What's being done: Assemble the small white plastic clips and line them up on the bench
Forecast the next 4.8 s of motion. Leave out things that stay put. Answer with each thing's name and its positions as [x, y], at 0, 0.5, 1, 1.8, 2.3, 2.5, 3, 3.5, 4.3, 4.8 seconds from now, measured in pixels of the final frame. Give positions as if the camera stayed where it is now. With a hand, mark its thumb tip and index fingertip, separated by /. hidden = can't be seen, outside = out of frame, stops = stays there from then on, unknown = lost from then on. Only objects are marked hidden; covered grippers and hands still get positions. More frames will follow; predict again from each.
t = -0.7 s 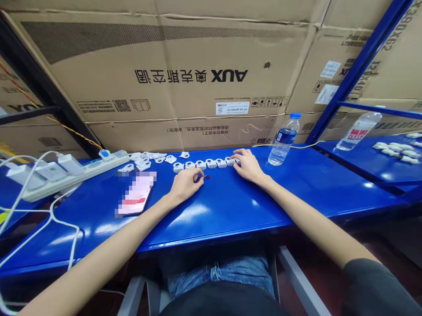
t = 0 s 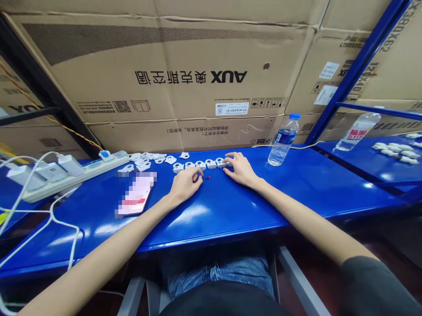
white plastic clip: [221, 162] [211, 164] [208, 171] [209, 171] [212, 166] [218, 160] [221, 161] [220, 163] hidden hidden
right hand: [224, 168]/[223, 163] [217, 174]/[213, 168] [215, 177]/[210, 172] [215, 176]/[210, 172] [217, 176]/[214, 171] [222, 169]/[220, 163] [224, 168]/[223, 163] [223, 169]/[220, 161] [212, 170]/[211, 164] [210, 176]/[208, 169]

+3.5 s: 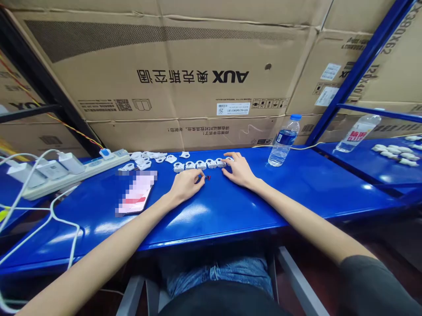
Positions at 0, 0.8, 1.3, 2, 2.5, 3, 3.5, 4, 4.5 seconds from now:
left hand: [203, 177]/[203, 180] [200, 175]/[200, 177] [200, 172]/[201, 170] [200, 173]/[201, 174] [199, 173]/[201, 174] [200, 172]/[200, 173] [202, 172]/[201, 174] [203, 173]/[203, 175] [200, 178]/[203, 178]
right hand: [223, 169]/[220, 161] [213, 170]/[212, 164] [211, 175]/[208, 169] [210, 176]/[208, 171] [210, 177]/[208, 171] [212, 171]/[212, 165] stops

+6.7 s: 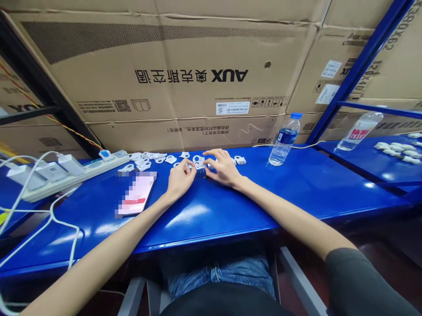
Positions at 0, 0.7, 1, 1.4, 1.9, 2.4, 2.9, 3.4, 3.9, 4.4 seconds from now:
white plastic clip: [190, 164] [190, 164] [190, 164] [190, 164] [190, 164] [190, 164] [189, 166] [199, 162] [203, 164] [202, 164]
left hand: [194, 168]/[194, 169] [195, 167]/[194, 170] [198, 173]/[198, 174] [198, 176]/[199, 177] [196, 178]/[200, 178] [184, 164]/[186, 164] [182, 165]/[183, 165] [192, 168]/[192, 167] [197, 173]/[198, 171] [196, 171]/[196, 171]
right hand: [206, 166]/[203, 166] [206, 166]/[203, 165] [207, 166]/[205, 164] [206, 167]/[205, 166] [207, 166]/[206, 165] [200, 168]/[199, 164] [192, 169]/[192, 167] [206, 166]/[203, 165] [210, 168]/[207, 167] [209, 169]/[205, 168]

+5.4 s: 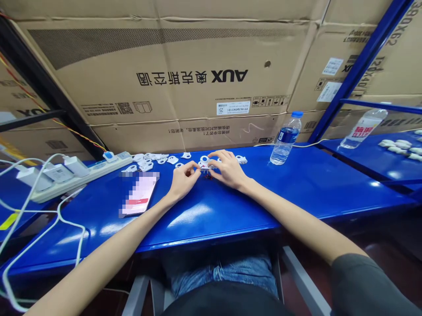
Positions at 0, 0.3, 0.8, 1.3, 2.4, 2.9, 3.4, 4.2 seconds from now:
white plastic clip: [204, 162] [208, 162] [208, 162] [197, 159] [192, 165] hidden hidden hidden
white plastic clip: [179, 165] [179, 165] [179, 165] [179, 165] [179, 165] [179, 165] [207, 157] [204, 164]
left hand: [200, 170]/[200, 172] [201, 174]/[202, 176] [200, 177]/[202, 177] [195, 177]/[196, 177] [195, 179]/[195, 178] [195, 179]/[194, 180] [197, 174]/[198, 171] [201, 171]/[201, 171]
right hand: [210, 168]/[207, 166] [214, 166]/[212, 165] [214, 167]/[212, 165] [201, 163]/[200, 162] [189, 164]/[188, 162] [183, 166]/[183, 165] [214, 165]/[212, 164] [211, 169]/[208, 169]

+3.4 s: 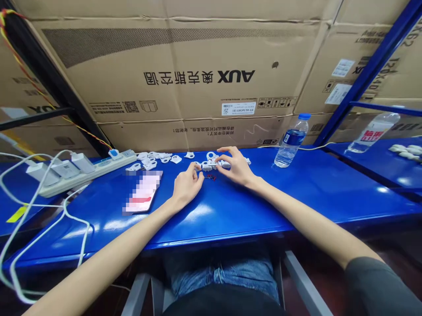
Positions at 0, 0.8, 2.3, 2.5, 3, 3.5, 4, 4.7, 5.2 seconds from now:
white plastic clip: [212, 158] [208, 165] [209, 157] [198, 156] [185, 166] stops
left hand: [201, 174]/[201, 171] [204, 172]/[205, 171] [199, 177]/[202, 177] [199, 178]/[200, 177] [200, 179]/[198, 180] [200, 181]/[200, 181] [213, 201]/[201, 181] [199, 162]/[186, 151] [173, 188]/[182, 173]
right hand: [217, 165]/[216, 164] [215, 170]/[212, 169] [214, 161]/[212, 159] [200, 158]/[201, 158] [185, 169]/[188, 167] [207, 166]/[205, 160] [217, 202]/[227, 181] [255, 144]/[247, 134] [253, 180]/[247, 165]

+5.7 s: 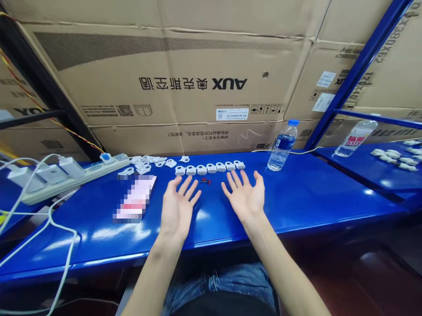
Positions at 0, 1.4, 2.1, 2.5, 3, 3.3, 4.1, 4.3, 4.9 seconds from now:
white plastic clip: [239, 164] [239, 165] [241, 159] [218, 164] [212, 171] [212, 171] [212, 175] [212, 175] [212, 171]
left hand: [179, 176]/[181, 167] [209, 180]/[208, 177] [205, 184]/[208, 184] [206, 181]/[207, 183] [207, 174]/[207, 173] [209, 175]/[208, 175] [210, 176]/[209, 177] [209, 175]/[209, 176] [207, 175]/[212, 173]
right hand: [252, 173]/[243, 160] [246, 168]/[239, 162] [244, 167]/[241, 160] [224, 175]/[219, 168] [218, 182]/[212, 176] [218, 181]/[210, 173] [217, 182]/[209, 178] [217, 183]/[210, 178] [218, 181]/[211, 175]

